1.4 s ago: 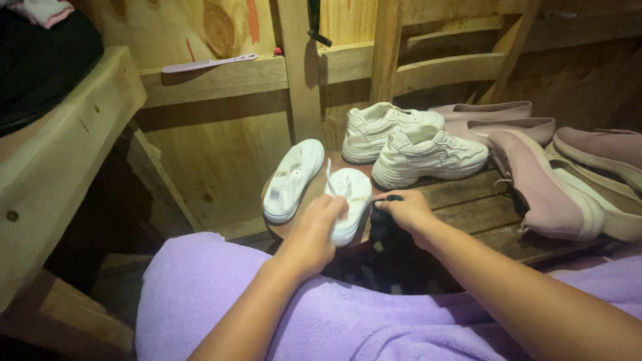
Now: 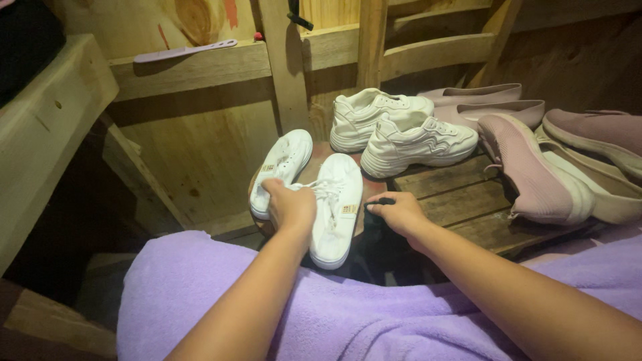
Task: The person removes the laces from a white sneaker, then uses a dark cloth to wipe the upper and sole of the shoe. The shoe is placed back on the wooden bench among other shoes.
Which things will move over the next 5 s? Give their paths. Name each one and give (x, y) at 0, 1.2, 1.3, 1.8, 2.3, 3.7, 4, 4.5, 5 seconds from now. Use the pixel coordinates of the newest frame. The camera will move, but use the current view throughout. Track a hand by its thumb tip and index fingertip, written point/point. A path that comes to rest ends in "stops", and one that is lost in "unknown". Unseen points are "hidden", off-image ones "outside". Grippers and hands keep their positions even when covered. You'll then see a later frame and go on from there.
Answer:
white canvas lace-up sneaker: (336, 209) (340, 201) (341, 201) (341, 203) (336, 202) (331, 202) (332, 203) (337, 203) (337, 186)
dark cloth: (378, 221) (377, 221) (377, 221) (372, 198) (367, 205) (357, 180) (358, 170) (387, 192) (369, 192)
left hand: (300, 192)/(283, 185) (344, 199)/(343, 203) (355, 200)/(348, 201) (351, 193)/(348, 189) (342, 191)/(341, 179) (333, 189)/(333, 176) (335, 189)/(335, 177) (340, 191)/(338, 192) (325, 159)/(332, 155)
right hand: (370, 208)/(367, 205) (370, 211)/(367, 206) (370, 211)/(368, 205) (362, 184)/(365, 175) (357, 192)/(356, 184) (347, 177)/(346, 171) (349, 170)/(349, 165) (376, 188)/(376, 180) (356, 188)/(353, 178)

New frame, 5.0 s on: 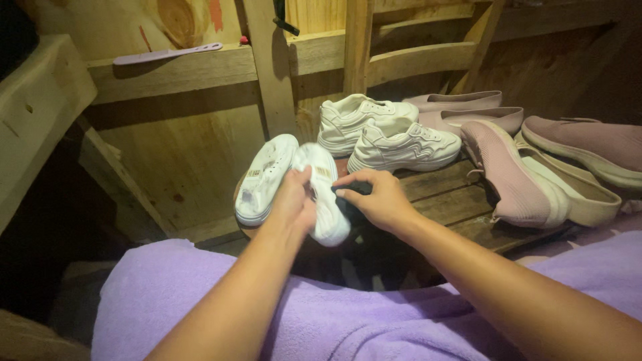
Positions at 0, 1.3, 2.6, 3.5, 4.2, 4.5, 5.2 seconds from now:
white canvas lace-up sneaker: (321, 193) (303, 170) (312, 172) (337, 176) (343, 168) (331, 172) (323, 167)
dark cloth: (353, 199) (339, 198) (329, 181) (374, 189) (391, 95) (349, 104) (350, 137)
left hand: (309, 165)/(316, 161) (290, 149)/(296, 143) (298, 142)/(304, 142) (351, 169)/(351, 170) (346, 113)/(357, 113) (327, 102)/(344, 100) (292, 106)/(323, 101)
right hand: (339, 194)/(336, 185) (322, 200)/(318, 189) (319, 179)/(315, 170) (358, 157)/(348, 155) (369, 79)/(372, 68) (339, 101)/(336, 86) (334, 127)/(334, 112)

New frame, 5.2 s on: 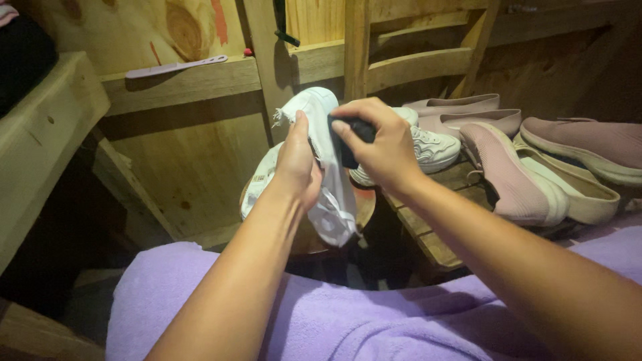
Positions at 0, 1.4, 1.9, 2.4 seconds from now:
white canvas lace-up sneaker: (327, 168) (318, 207) (316, 213) (297, 185)
dark cloth: (352, 138) (336, 155) (329, 154) (336, 192)
left hand: (297, 110)/(326, 106) (297, 128)/(323, 131) (300, 137)/(314, 141) (271, 123)/(279, 128)
right hand: (336, 129)/(337, 115) (315, 158)/(313, 146) (314, 150)/(315, 139) (319, 200)/(313, 190)

